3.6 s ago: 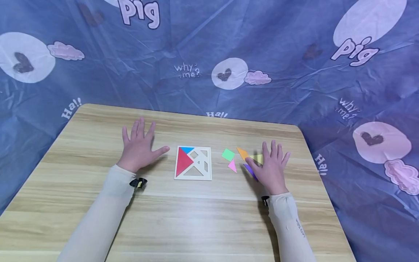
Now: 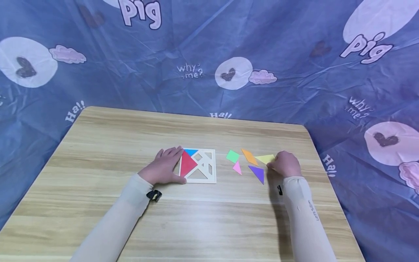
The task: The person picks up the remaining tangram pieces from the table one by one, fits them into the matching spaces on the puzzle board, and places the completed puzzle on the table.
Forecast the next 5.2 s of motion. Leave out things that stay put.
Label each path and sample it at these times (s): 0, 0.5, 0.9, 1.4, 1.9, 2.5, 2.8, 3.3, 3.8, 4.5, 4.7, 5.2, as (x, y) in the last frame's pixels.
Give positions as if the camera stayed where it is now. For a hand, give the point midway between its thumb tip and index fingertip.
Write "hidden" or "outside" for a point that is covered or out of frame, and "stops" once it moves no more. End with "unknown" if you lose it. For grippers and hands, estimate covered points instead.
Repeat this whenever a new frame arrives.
large yellow triangle piece: (266, 159) (267, 158) (266, 158) (266, 156) (265, 147) (248, 141) (242, 141) (237, 144) (233, 147) (228, 149) (227, 150) (221, 158)
right hand: (278, 167) (279, 166) (279, 166) (277, 161) (276, 151) (260, 144) (253, 145) (247, 147) (244, 151) (240, 153) (238, 154) (231, 159)

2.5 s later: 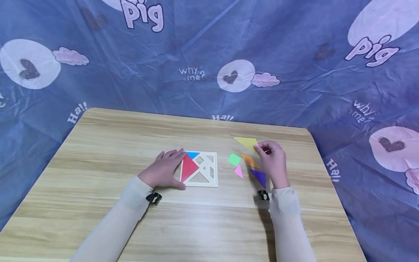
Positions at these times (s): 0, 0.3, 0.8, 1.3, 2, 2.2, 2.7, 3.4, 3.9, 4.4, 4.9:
large yellow triangle piece: (249, 144) (244, 144) (238, 147) (234, 150) (230, 152) (229, 152) (222, 161) (210, 174) (204, 180) stops
right hand: (262, 147) (255, 148) (249, 150) (245, 154) (241, 156) (240, 157) (232, 162) (219, 175) (214, 180) stops

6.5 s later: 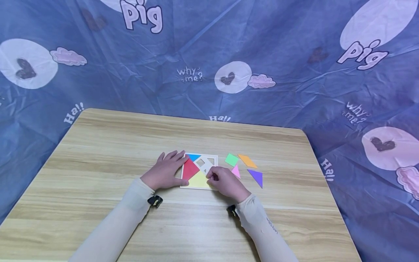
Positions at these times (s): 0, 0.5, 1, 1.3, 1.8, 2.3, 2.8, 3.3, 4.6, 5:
right hand: (211, 183) (210, 182) (208, 181) (212, 180) (233, 164) (241, 159) (243, 157) (244, 157) (253, 158) (253, 158)

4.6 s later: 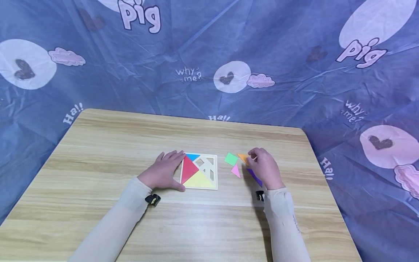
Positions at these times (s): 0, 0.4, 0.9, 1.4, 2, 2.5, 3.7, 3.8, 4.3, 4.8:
orange parallelogram piece: (244, 159) (244, 159) (244, 157) (243, 157) (244, 158) (246, 157) (229, 162) (228, 164) (223, 165) (219, 167)
right hand: (254, 158) (254, 158) (250, 160) (250, 160) (252, 160) (254, 157) (236, 159) (234, 161) (230, 164) (226, 165)

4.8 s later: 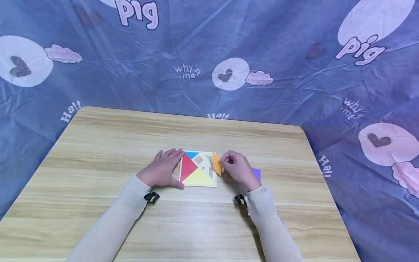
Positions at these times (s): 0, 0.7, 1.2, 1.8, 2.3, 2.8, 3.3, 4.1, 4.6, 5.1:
orange parallelogram piece: (217, 164) (212, 167) (211, 170) stops
right hand: (224, 163) (220, 166) (218, 170) (219, 171) (216, 175) (217, 176) (216, 176) (224, 165) (237, 159) (237, 158)

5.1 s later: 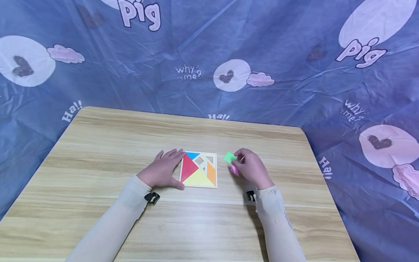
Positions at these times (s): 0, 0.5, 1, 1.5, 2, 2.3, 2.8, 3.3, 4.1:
green square piece: (230, 157) (230, 158) (230, 157) (230, 158) (230, 158) (230, 159) (229, 160) (226, 157) (215, 159)
right hand: (238, 160) (238, 160) (238, 159) (237, 160) (238, 162) (238, 162) (239, 159) (235, 157) (225, 160)

